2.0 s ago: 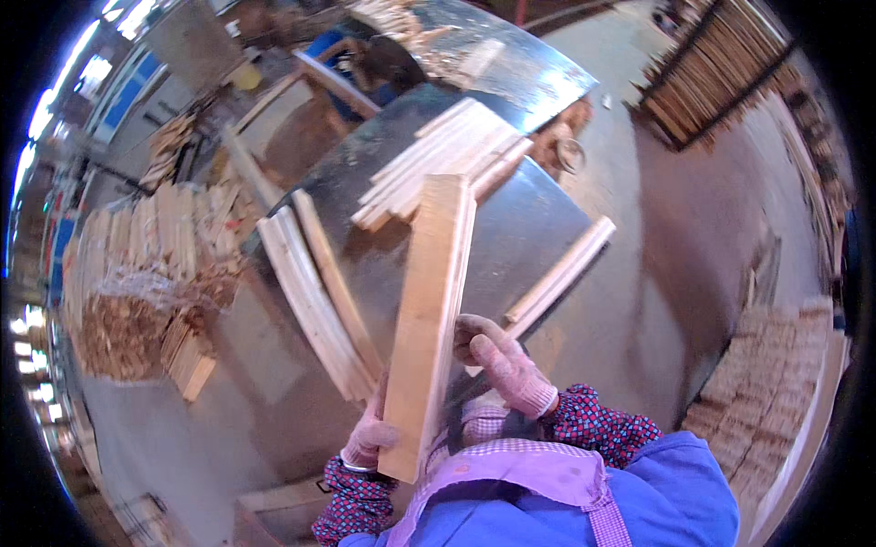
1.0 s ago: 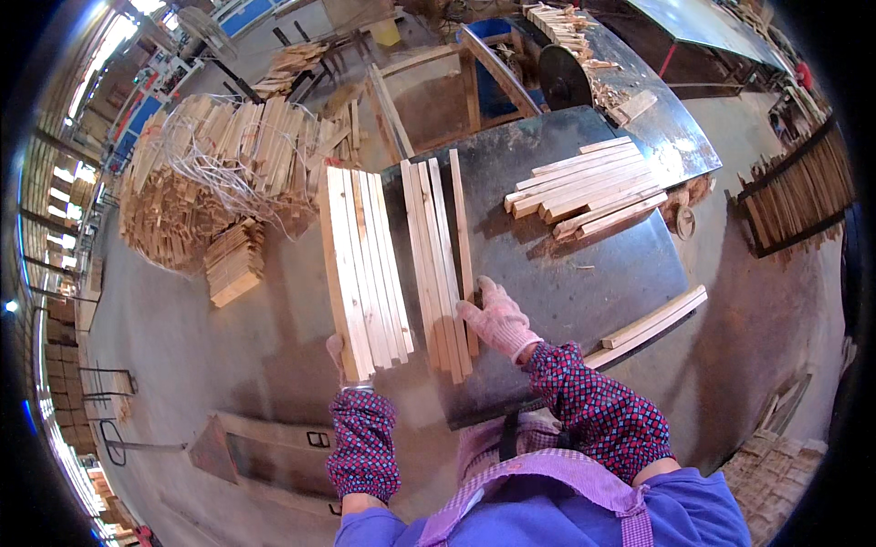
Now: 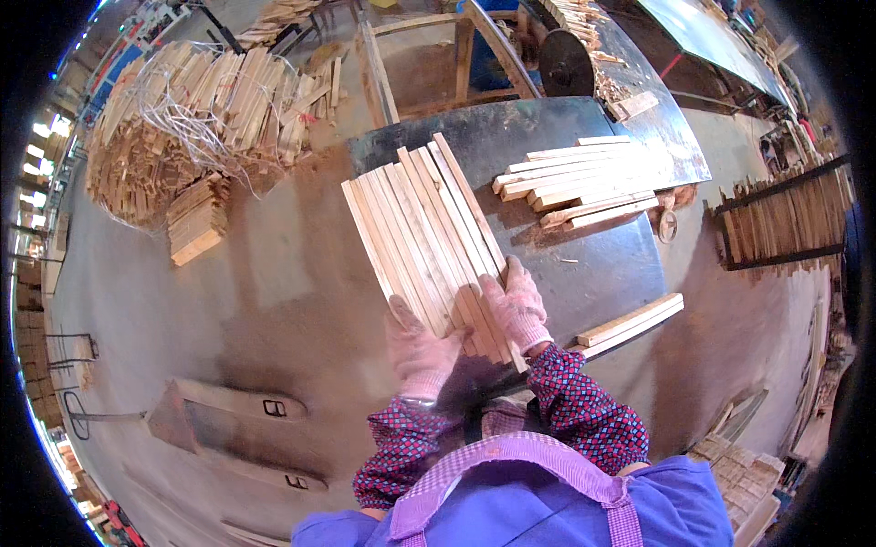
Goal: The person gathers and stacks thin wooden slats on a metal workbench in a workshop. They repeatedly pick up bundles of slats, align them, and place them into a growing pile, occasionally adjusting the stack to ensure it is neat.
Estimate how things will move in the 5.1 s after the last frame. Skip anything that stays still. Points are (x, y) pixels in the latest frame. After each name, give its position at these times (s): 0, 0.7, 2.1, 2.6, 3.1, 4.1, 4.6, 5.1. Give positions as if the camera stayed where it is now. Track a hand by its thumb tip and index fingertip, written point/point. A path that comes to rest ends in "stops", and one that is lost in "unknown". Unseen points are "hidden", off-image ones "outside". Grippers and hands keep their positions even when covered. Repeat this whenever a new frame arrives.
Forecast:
bundle of pale wooden slats: (402, 249) (408, 272) stops
single wooden slat: hidden hidden (391, 268) (525, 240) (515, 245) (610, 239) (612, 228) (612, 228)
single wooden slat: hidden (377, 275) (365, 264) (366, 266) (367, 265) (563, 134) (563, 143) (563, 143)
left hand: (461, 328)/(389, 300) (355, 317)/(353, 308) (389, 308)/(378, 300) (387, 315)/(380, 304) (377, 317)/(365, 304) (520, 139)/(519, 134) (488, 144)/(485, 123) (595, 363)/(598, 321)
right hand: (488, 279)/(512, 262) (473, 374)/(472, 347) (466, 355)/(456, 328) (554, 341)/(558, 312) (550, 329)/(552, 302) (546, 274)/(564, 272) (582, 296)/(591, 280) (637, 335)/(641, 332)

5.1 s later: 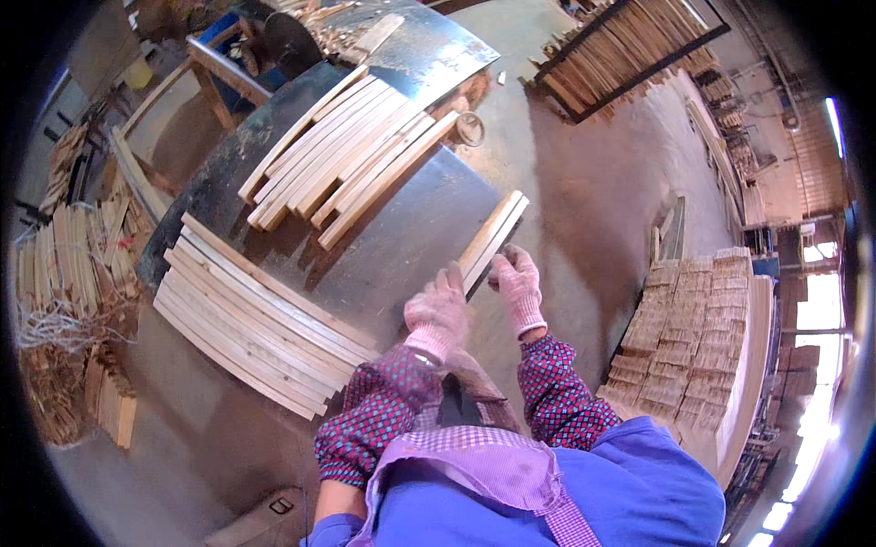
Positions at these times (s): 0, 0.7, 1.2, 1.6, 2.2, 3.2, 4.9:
pair of long wooden slats: (479, 257) (373, 265) (238, 338) (215, 386) (231, 372) (222, 355) (222, 355)
left hand: (465, 312)/(442, 270) (375, 354)/(352, 303) (326, 411)/(269, 375) (275, 413)/(237, 399) (269, 383)/(232, 388) (281, 242)/(241, 238) (276, 249)/(264, 252)
right hand: (495, 255)/(501, 247) (390, 279)/(379, 267) (246, 365)/(255, 339) (290, 367)/(288, 321) (324, 308)/(325, 285) (380, 322)/(377, 316) (295, 227)/(291, 221)

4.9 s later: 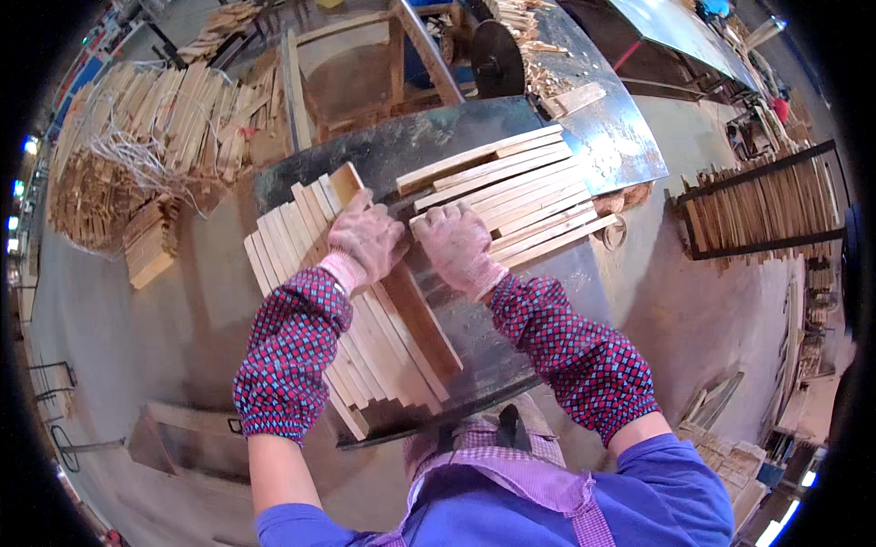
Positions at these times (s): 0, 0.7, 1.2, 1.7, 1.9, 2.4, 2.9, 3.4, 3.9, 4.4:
single wooden slat: (554, 246) (554, 246) (554, 246) (554, 246) (554, 246) (554, 246) (554, 246) (530, 246) (587, 285) (564, 271)
single wooden slat: (479, 155) (479, 155) (479, 155) (479, 155) (479, 155) (479, 155) (479, 155) (504, 155) (534, 182) (477, 272)
single wooden slat: (504, 194) (496, 206) (416, 333) (241, 301) (250, 309) (300, 315) (291, 319) stops
bundle of uneven wooden slats: (517, 198) (517, 198) (517, 198) (517, 198) (517, 198) (517, 198) (517, 198) (517, 208) (562, 243) (527, 268)
left hand: (401, 247)/(387, 242) (303, 271)/(276, 236) (400, 337)/(433, 307) (289, 334)/(246, 313) (285, 333)/(251, 317) (325, 336)/(294, 309) (331, 309)/(274, 268) (513, 172)/(482, 143) (547, 211)/(510, 183) (485, 293)/(441, 248)
right hand: (428, 237)/(427, 228) (425, 230)/(426, 225) (405, 435)/(396, 425) (404, 374)/(402, 342) (412, 318)/(427, 281) (411, 311)/(431, 303) (489, 308)/(500, 295) (536, 237)/(517, 248) (577, 278)/(566, 284) (569, 280)/(570, 270)

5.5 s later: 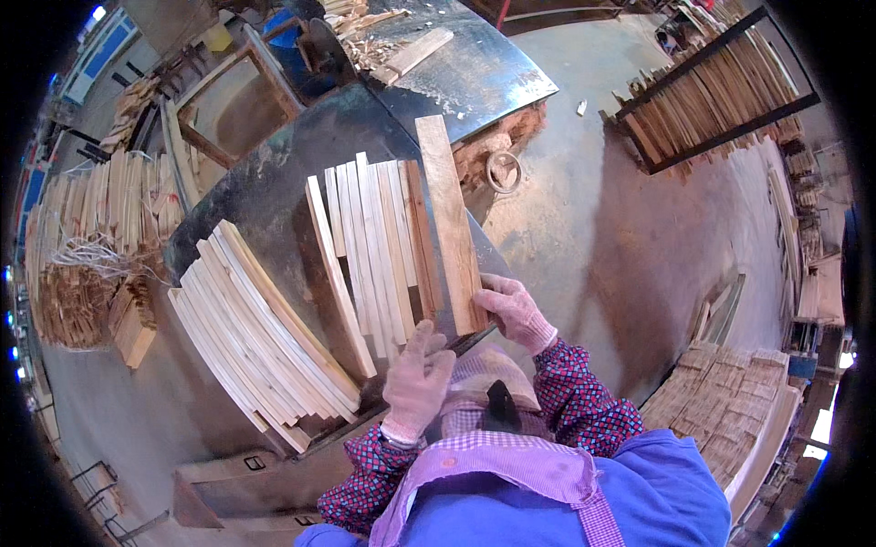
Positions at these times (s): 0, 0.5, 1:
left hand: (446, 355)/(423, 321) (373, 320)/(342, 294) (359, 233)/(317, 221)
right hand: (477, 295)/(465, 281) (469, 292)/(473, 280) (414, 216)/(440, 222)

